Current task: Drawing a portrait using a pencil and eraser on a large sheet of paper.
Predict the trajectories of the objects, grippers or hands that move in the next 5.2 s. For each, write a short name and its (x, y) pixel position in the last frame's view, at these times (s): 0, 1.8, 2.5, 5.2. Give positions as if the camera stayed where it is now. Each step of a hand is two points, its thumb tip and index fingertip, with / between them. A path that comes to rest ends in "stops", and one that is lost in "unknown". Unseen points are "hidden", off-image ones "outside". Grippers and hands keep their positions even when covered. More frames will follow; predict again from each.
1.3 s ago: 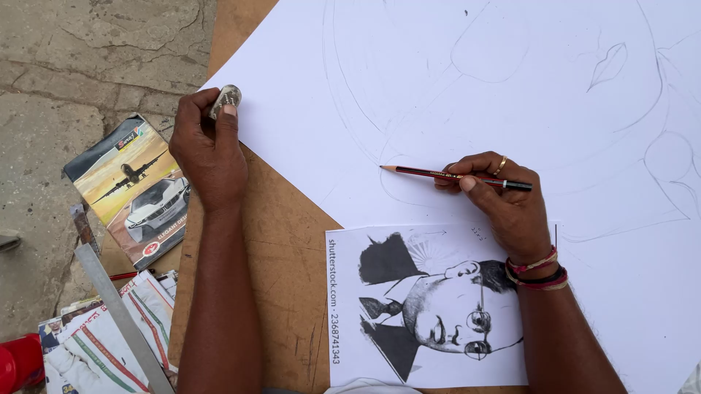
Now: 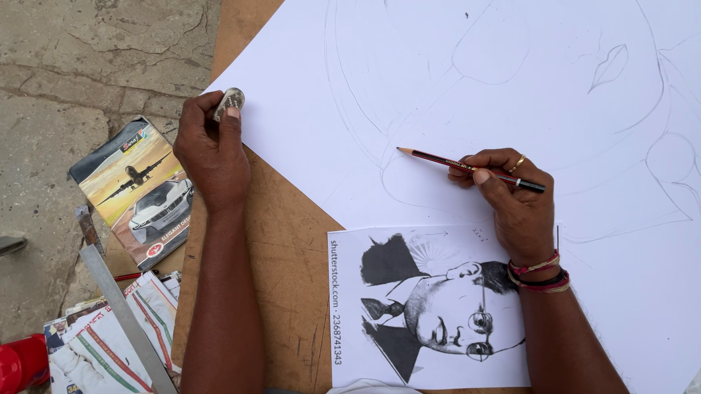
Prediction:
red and black pencil: (471, 170) hidden outside hidden
small worn eraser: (229, 103) (314, 124) (391, 254) (287, 178)
large white sheet with portrait sketch: (515, 142) (523, 134) (562, 118) (529, 143)
printed reference portrait: (440, 308) (440, 308) (423, 308) (370, 249)
left hand: (233, 108)/(223, 100) (314, 131)/(307, 117) (384, 265)/(387, 248) (302, 172)/(293, 166)
right hand: (478, 171)/(469, 164) outside/(700, 255) (687, 286)/outside unknown

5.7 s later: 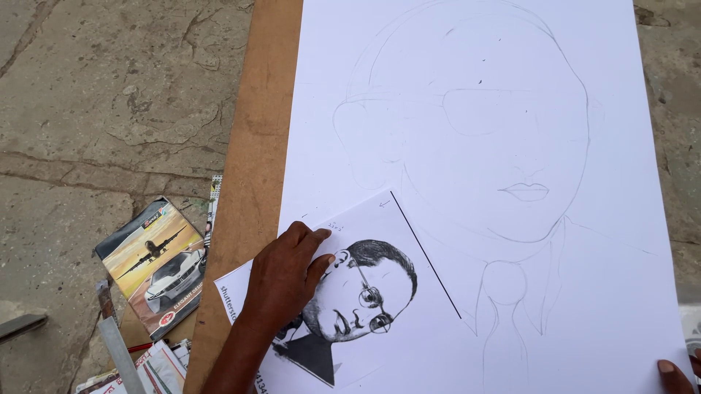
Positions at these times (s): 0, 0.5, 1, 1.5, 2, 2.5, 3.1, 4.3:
red and black pencil: hidden hidden (466, 109) (427, 104) (429, 108) (444, 94) (437, 101) (444, 121)
left hand: (328, 257)/(324, 235) (334, 270)/(332, 238) (332, 260)/(323, 244) stops

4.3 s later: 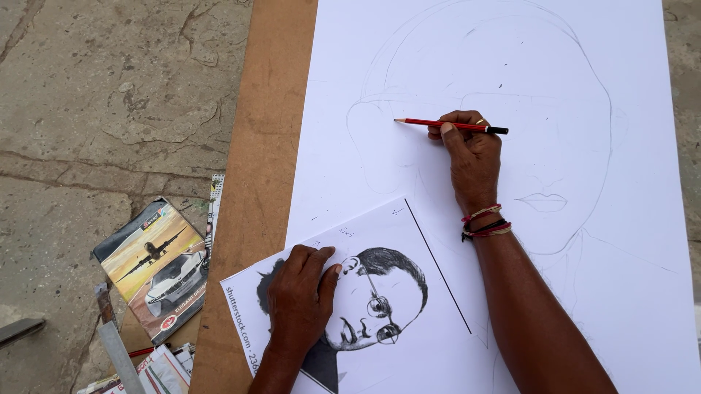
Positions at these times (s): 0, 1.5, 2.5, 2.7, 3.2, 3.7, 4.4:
red and black pencil: (451, 125) (451, 106) (446, 106) (449, 113) (451, 127) (456, 127) (472, 130)
left hand: (336, 266)/(330, 251) (315, 258)/(322, 244) stops
right hand: (446, 123)/(440, 122) (446, 102)/(441, 103) (440, 104)/(435, 104) (443, 111)/(438, 110) (447, 125)/(441, 124) (451, 127)/(446, 124) (466, 127)/(461, 126)

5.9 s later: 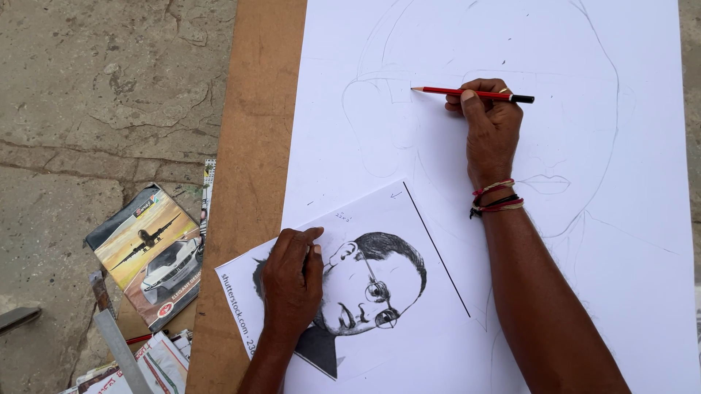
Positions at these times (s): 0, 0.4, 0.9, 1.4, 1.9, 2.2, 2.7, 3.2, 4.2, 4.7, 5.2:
red and black pencil: (473, 94) (474, 106) (474, 109) (456, 103) (474, 114) (474, 124) (482, 121) (472, 119) (469, 74) (470, 78) (482, 71)
right hand: (468, 91)/(461, 90) (468, 103)/(463, 102) (470, 106)/(463, 104) (449, 102)/(443, 100) (471, 112)/(466, 110) (469, 122)/(466, 121) (478, 124)/(475, 114) (471, 120)/(464, 112) (469, 73)/(460, 73) (469, 76)/(461, 75) (482, 68)/(475, 65)

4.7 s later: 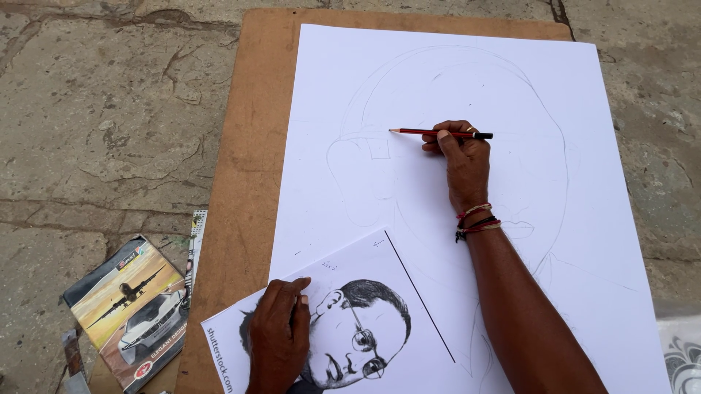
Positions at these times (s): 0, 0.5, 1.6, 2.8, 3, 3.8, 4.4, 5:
red and black pencil: (441, 134) (452, 127) (469, 121) (446, 125) (444, 126) (450, 129) (449, 121) (464, 115)
left hand: (301, 298)/(306, 282) (300, 298)/(305, 282) (295, 285)/(301, 269) (294, 290)/(298, 277) (294, 292)/(298, 277) (300, 289)/(305, 274) (296, 290)/(300, 275) (294, 291)/(298, 279)
right hand: (441, 132)/(434, 131) (451, 125)/(445, 122) (470, 117)/(464, 117) (446, 123)/(440, 122) (445, 124)/(439, 122) (449, 129)/(443, 125) (448, 119)/(442, 117) (463, 112)/(457, 110)

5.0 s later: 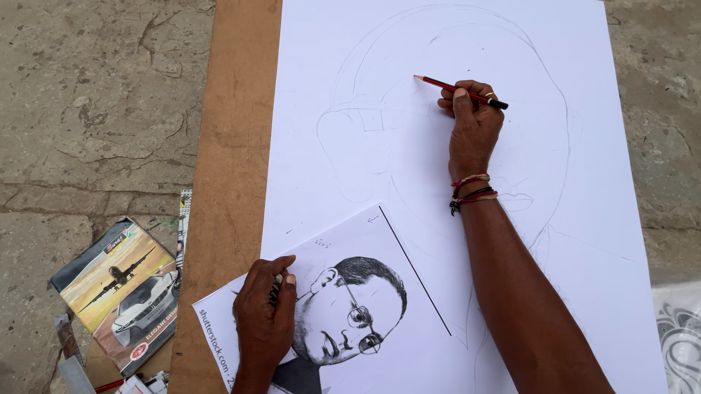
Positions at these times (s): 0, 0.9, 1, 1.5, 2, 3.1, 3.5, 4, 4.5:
red and black pencil: (461, 91) (457, 93) (461, 93) (475, 89) (475, 69) (561, 92) (533, 102) (475, 101) (475, 105)
small worn eraser: (275, 289) (275, 292) (275, 293) (275, 296) (277, 301) (282, 293) (281, 288) (297, 177) (383, 85)
left hand: (287, 275)/(291, 263) (286, 277)/(290, 265) (286, 278)/(290, 266) (286, 282)/(291, 268) (289, 287)/(294, 270) (292, 287)/(298, 268) (294, 277)/(299, 260) (312, 178)/(296, 145) (378, 94)/(395, 67)
right hand: (461, 88)/(454, 86) (456, 90)/(451, 89) (460, 90)/(455, 88) (475, 86)/(469, 84) (476, 67)/(471, 64) (520, 104)/(552, 86) (507, 105)/(517, 90) (449, 129)/(469, 95) (445, 132)/(466, 99)

